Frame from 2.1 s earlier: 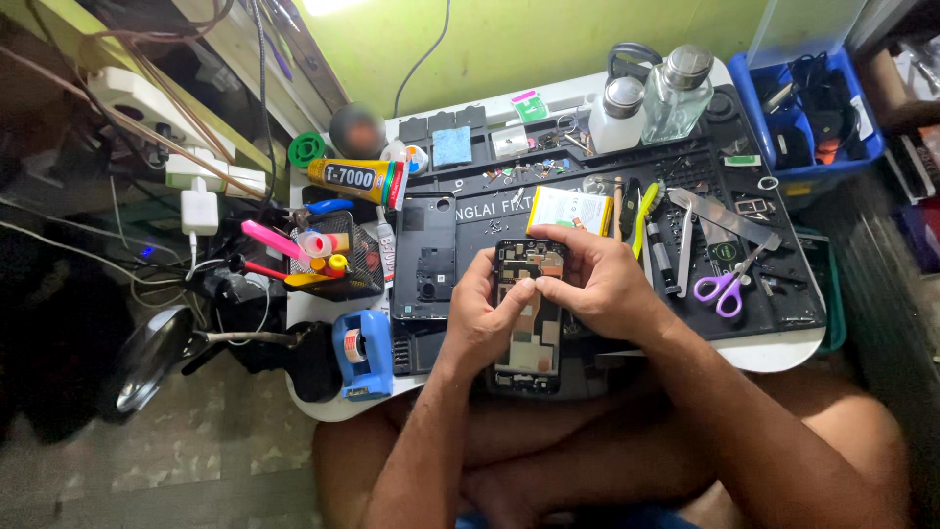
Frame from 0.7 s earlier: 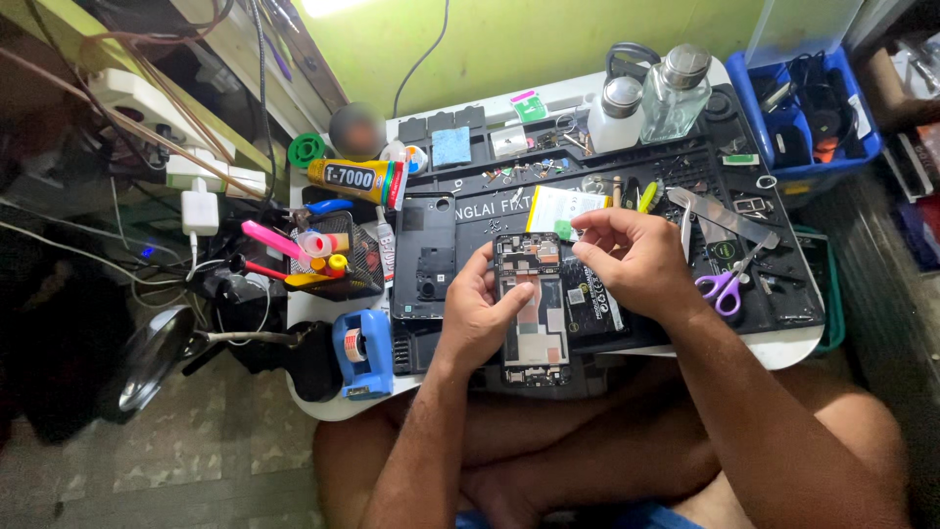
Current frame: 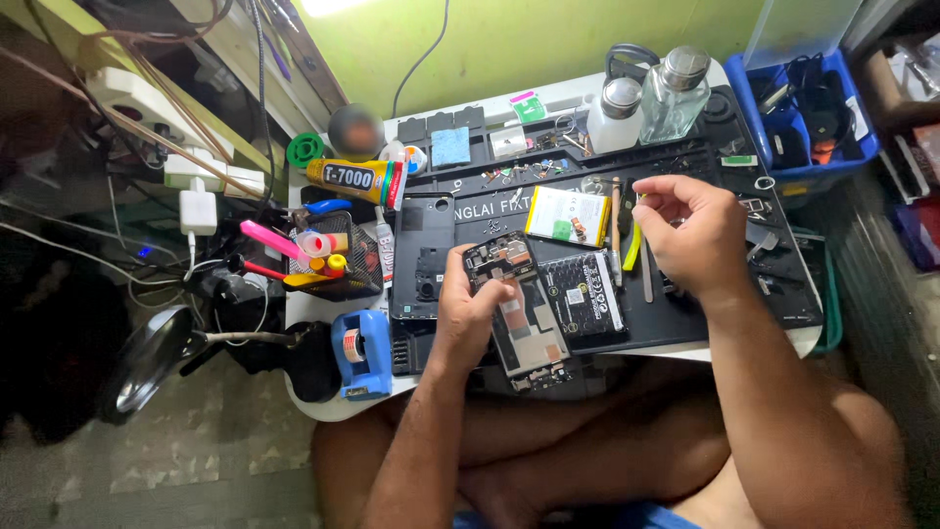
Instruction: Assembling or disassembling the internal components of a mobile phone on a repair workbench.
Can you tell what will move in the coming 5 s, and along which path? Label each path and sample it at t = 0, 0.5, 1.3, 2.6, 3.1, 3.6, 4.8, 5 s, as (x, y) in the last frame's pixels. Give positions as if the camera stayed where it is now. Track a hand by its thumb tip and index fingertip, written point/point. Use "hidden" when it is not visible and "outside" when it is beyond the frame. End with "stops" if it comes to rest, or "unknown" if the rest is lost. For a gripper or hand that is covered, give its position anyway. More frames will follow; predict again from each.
opened phone chassis: (517, 313) (525, 319) (529, 322) (530, 335) stops
small copper-colored camera module: (579, 229) hidden hidden hidden hidden (533, 270) stops
left hand: (510, 288)/(496, 252) (523, 293)/(507, 248) (530, 298)/(521, 248) (537, 283)/(537, 269) (538, 284)/(536, 271) (532, 277)/(530, 281) stops
right hand: (641, 209)/(639, 188) (582, 228)/(582, 219) (581, 227)/(581, 222) (543, 268)/(538, 257) (540, 267)/(535, 257) (537, 265)/(534, 259) (538, 284)/(528, 261) (542, 282)/(533, 259)

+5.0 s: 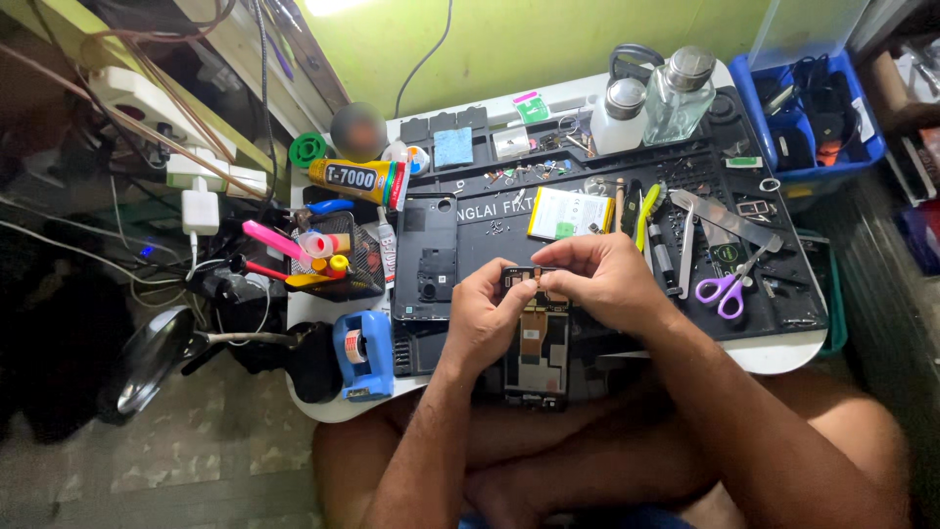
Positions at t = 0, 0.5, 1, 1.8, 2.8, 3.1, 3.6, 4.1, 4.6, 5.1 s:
tiny black phone component: (595, 228) (595, 228) (595, 228) hidden hidden (544, 267) (519, 269) hidden hidden hidden
left hand: (531, 280)/(532, 287) (530, 281)/(531, 287) (525, 273)/(533, 282) (524, 270)/(534, 270) (524, 286)/(533, 244) (515, 287)/(524, 249) (506, 282)/(525, 252) (510, 277)/(528, 249) stops
right hand: (543, 283)/(535, 261) (539, 281)/(530, 254) (541, 274)/(532, 257) (548, 285)/(543, 241) (565, 244)/(555, 236) (552, 275)/(550, 260) (521, 275)/(520, 275) (520, 277)/(525, 272) (525, 279)/(529, 258) (534, 272)/(534, 249)

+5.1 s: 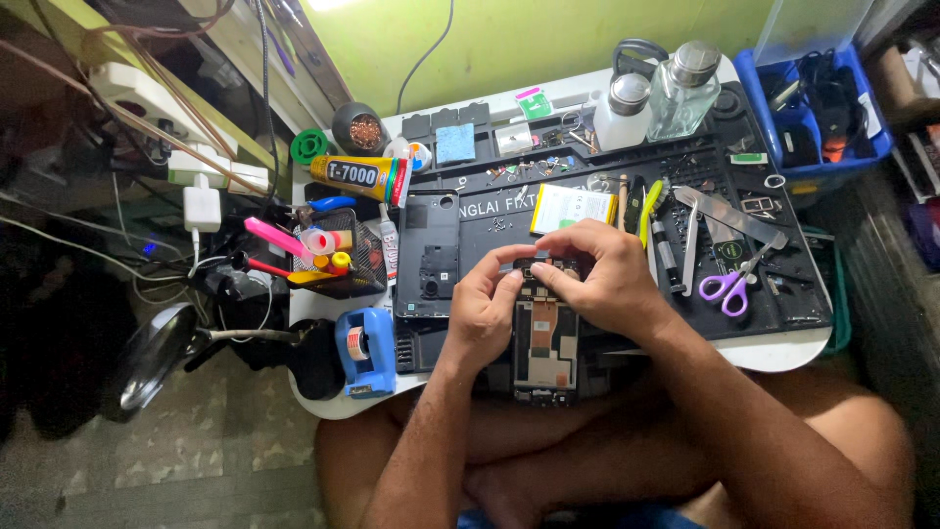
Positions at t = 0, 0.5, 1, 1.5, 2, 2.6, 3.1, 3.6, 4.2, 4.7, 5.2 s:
opened phone chassis: (546, 332) (546, 331) (547, 332) (542, 338) (545, 335) (539, 341) (537, 325) (532, 336) (531, 340) (529, 342) (522, 348)
left hand: (513, 272)/(531, 247) (514, 274)/(532, 246) (505, 269)/(530, 248) (515, 275)/(533, 256) (503, 276)/(524, 255) (514, 273)/(530, 252) (528, 285)/(537, 251) (535, 286)/(544, 261) (537, 289)/(548, 261) (537, 290)/(548, 261) (534, 295)/(548, 269)
right hand: (538, 269)/(538, 246) (534, 267)/(534, 247) (536, 265)/(534, 248) (535, 269)/(533, 251) (540, 265)/(530, 245) (539, 272)/(529, 245) (558, 245)/(556, 231) (563, 256)/(535, 253) (560, 268)/(540, 265) (561, 269)/(541, 268) (559, 280)/(549, 287)

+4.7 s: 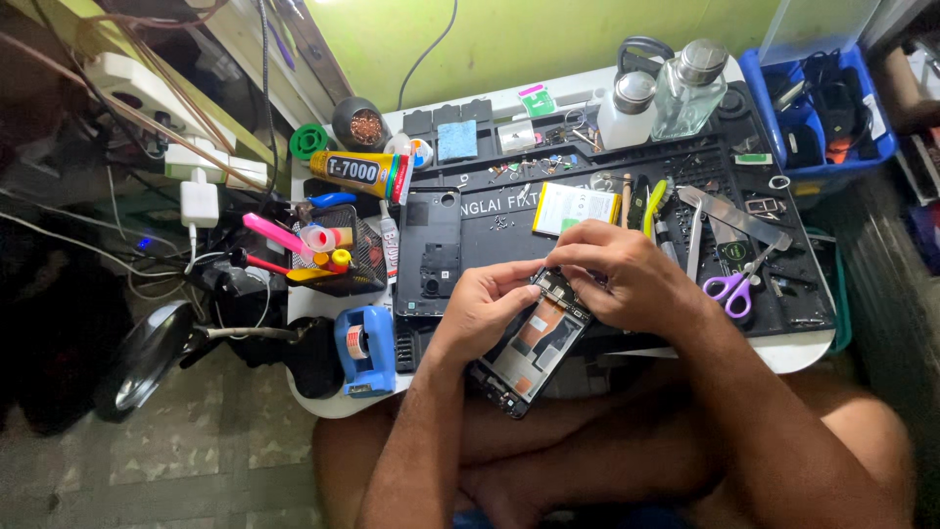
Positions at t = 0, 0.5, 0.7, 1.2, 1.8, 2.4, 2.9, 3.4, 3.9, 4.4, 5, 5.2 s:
opened phone chassis: (532, 342) (524, 349) (525, 350) (534, 335) (574, 331) (575, 339) (572, 339) (576, 341) stops
left hand: (540, 290)/(551, 261) (538, 296)/(552, 269) (541, 298)/(555, 273) (532, 286)/(544, 260) (522, 279)/(538, 270) (526, 290)/(543, 270) (524, 287)/(540, 267) (525, 288)/(542, 266) (530, 291)/(546, 268) stops
right hand: (566, 270)/(545, 268) (563, 281)/(553, 288) (566, 281)/(558, 291) (570, 258)/(565, 247) (558, 264)/(553, 242) (556, 276)/(551, 252) (555, 276)/(552, 252) stops

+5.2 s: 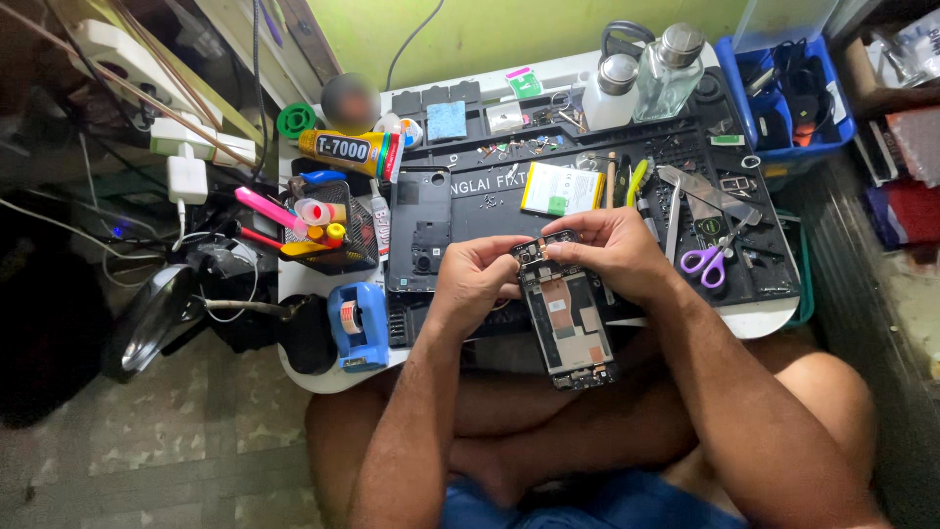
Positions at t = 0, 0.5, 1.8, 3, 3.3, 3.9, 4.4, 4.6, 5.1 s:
opened phone chassis: (564, 310) (565, 311) (564, 312) (556, 305) (559, 305) (561, 309) (548, 293) (518, 272) (519, 268)
left hand: (517, 267)/(530, 238) (519, 266)/(532, 239) (520, 264)/(533, 240) (545, 283)/(547, 240) (549, 286)/(550, 243) (551, 293)/(550, 247) (535, 270)/(526, 226) (495, 247)/(484, 207) (495, 243)/(481, 203)
right hand: (547, 252)/(542, 230) (546, 255)/(539, 230) (546, 257)/(541, 236) (548, 241)/(543, 229) (547, 238)/(546, 234) (546, 243)/(546, 239) (554, 221)/(545, 211) (594, 212)/(570, 207) (568, 216)/(578, 172)

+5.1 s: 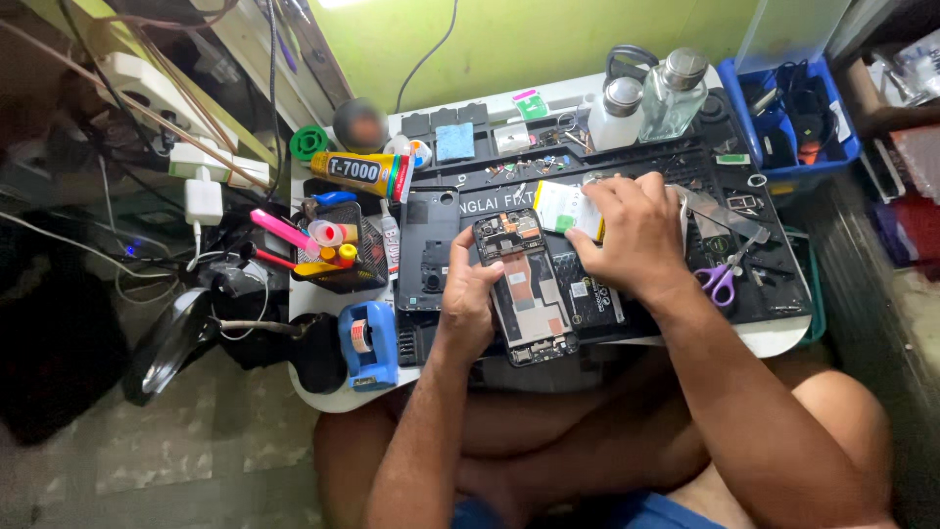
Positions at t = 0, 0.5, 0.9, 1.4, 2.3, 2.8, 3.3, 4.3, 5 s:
opened phone chassis: (526, 287) (526, 289) (527, 295) (523, 292) (524, 292) (526, 296) (530, 308) (529, 329) (530, 330)
left hand: (502, 263)/(489, 222) (498, 263)/(484, 210) (506, 271)/(492, 208) (501, 268)/(487, 208) (503, 269)/(489, 208) (506, 273)/(495, 210) (515, 286)/(511, 215) (534, 273)/(522, 245) (534, 275)/(524, 249)
right hand: (575, 235)/(584, 192) (560, 224)/(557, 208) (555, 244)/(557, 218) (557, 269)/(549, 246) (553, 277)/(548, 246) (558, 277)/(551, 250) (564, 269)/(556, 237) (556, 283)/(542, 255) (563, 278)/(547, 256)

